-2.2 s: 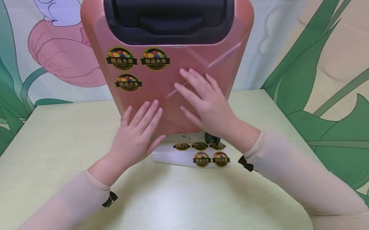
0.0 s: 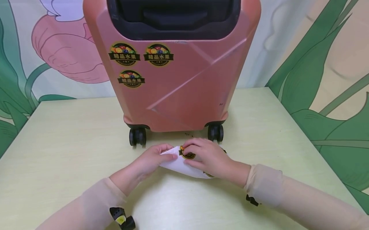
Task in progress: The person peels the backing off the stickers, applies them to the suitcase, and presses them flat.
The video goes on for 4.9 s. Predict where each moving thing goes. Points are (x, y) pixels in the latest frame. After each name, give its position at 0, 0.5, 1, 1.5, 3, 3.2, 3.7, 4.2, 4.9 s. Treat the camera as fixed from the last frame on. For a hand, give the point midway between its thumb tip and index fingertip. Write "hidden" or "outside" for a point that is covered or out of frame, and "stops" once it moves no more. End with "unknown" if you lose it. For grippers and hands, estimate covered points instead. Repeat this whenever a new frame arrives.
round black and gold fruit sticker: (188, 153) (186, 152) (187, 151) (188, 152) (186, 141) (184, 140) (184, 137) (178, 135) (177, 106)
left hand: (178, 153) (178, 151) (176, 145) (174, 146) (171, 140) (176, 143) (177, 140) (171, 136) (153, 115)
right hand: (184, 156) (183, 154) (186, 153) (186, 154) (188, 140) (186, 139) (180, 145) (188, 133) (188, 111)

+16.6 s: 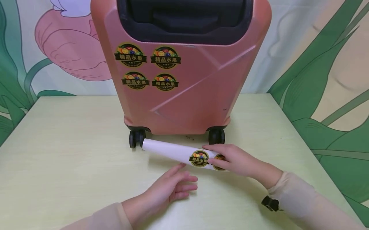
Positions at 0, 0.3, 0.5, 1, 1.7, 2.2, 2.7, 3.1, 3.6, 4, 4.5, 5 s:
white sticker backing sheet: (186, 155) (185, 154) (183, 151) (180, 149) (179, 151) (178, 153) (178, 154) (178, 153) (178, 153) (179, 152) (178, 152) (179, 156)
left hand: (187, 164) (191, 162) (190, 160) (190, 157) (191, 156) stops
right hand: (204, 151) (202, 150) (201, 149) (195, 154) (193, 156) (193, 156) (193, 156) (194, 155) (194, 157) (195, 156) (196, 155) (197, 154)

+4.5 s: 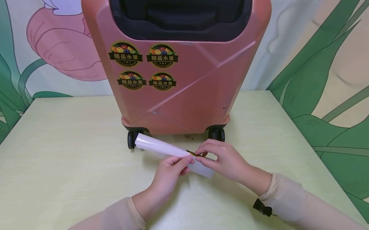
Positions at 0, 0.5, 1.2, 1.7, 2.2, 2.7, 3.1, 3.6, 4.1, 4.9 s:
white sticker backing sheet: (178, 152) (179, 156) (180, 154) (182, 155) (183, 156) (182, 159) (182, 159) (186, 169) stops
round black and gold fruit sticker: (194, 154) (195, 154) (195, 152) (197, 150) (198, 147) (198, 149) (197, 151) (194, 148) (192, 147) (189, 139)
left hand: (192, 155) (193, 156) (194, 158) (195, 160) (195, 161) (194, 161) (196, 161) (190, 147) (188, 148) (182, 141)
right hand: (195, 155) (196, 154) (198, 149) (199, 148) (200, 146) (201, 146) (200, 146) (196, 150) (192, 153) (198, 141)

